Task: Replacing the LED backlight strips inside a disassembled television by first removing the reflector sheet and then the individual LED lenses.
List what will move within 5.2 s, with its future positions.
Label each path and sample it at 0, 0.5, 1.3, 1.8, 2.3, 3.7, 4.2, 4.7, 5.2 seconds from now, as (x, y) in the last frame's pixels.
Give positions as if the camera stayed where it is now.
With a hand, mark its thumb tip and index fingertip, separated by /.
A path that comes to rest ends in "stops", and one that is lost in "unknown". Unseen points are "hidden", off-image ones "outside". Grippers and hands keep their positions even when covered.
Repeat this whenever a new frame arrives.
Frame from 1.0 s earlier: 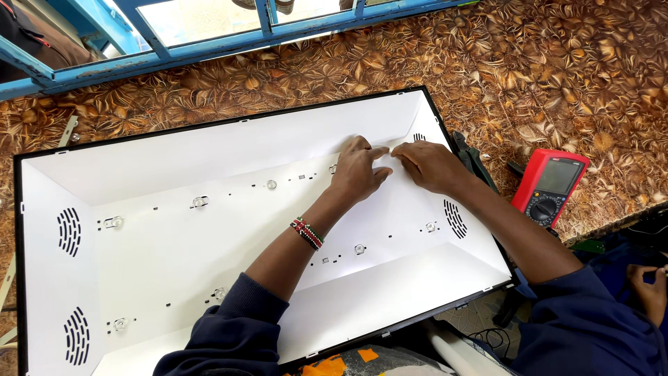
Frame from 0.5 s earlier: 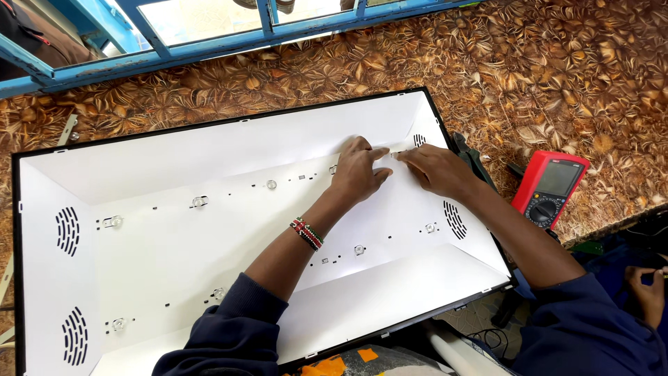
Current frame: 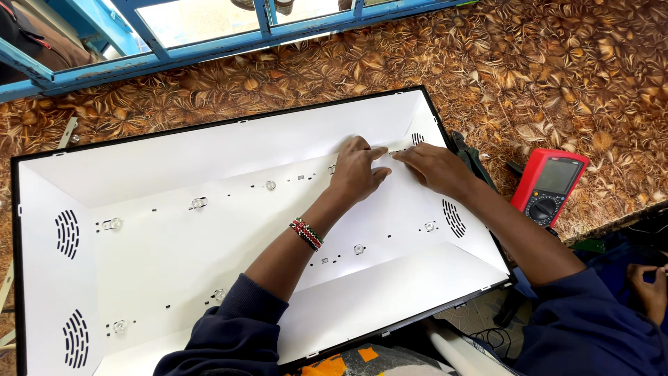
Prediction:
small clear LED lens: (394, 153) (394, 153) (402, 151) (401, 153) (400, 155) (399, 160) (398, 162) (396, 154) (431, 114)
left hand: (388, 169)/(387, 149) (388, 169)/(386, 149) (395, 151)/(396, 149) (394, 152)/(395, 151) (391, 152)/(395, 151) (394, 152)/(396, 151) (395, 154)/(397, 153) (387, 151)/(395, 148) (390, 161)/(393, 154)
right hand: (408, 164)/(398, 159) (409, 165)/(402, 159) (411, 154)/(412, 151) (404, 157)/(404, 156) (405, 158)/(402, 158) (403, 163)/(403, 161) (399, 167)/(399, 166) (401, 162)/(400, 152) (449, 122)/(446, 123)

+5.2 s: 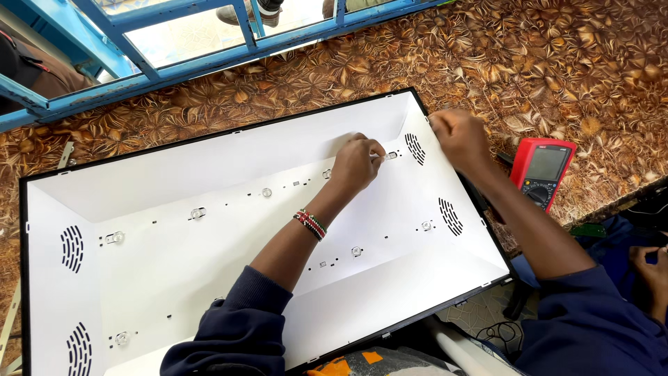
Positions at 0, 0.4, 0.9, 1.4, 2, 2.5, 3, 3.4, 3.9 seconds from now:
small clear LED lens: (417, 113) (444, 76) stops
left hand: (380, 161)/(383, 154) (377, 176)/(383, 164) (377, 162)/(380, 157) (391, 164)/(385, 152) (387, 162)/(387, 156) (386, 162)/(386, 160) (395, 165)/(390, 157) (391, 184)/(390, 159) outside/(264, 322)
right hand: (434, 118)/(431, 120) (405, 173)/(396, 169) (401, 167)/(394, 162) (432, 128)/(441, 118) (432, 129)/(437, 120) (428, 130)/(434, 120) (428, 130)/(435, 120) (452, 117)/(445, 112) (452, 130)/(454, 143)

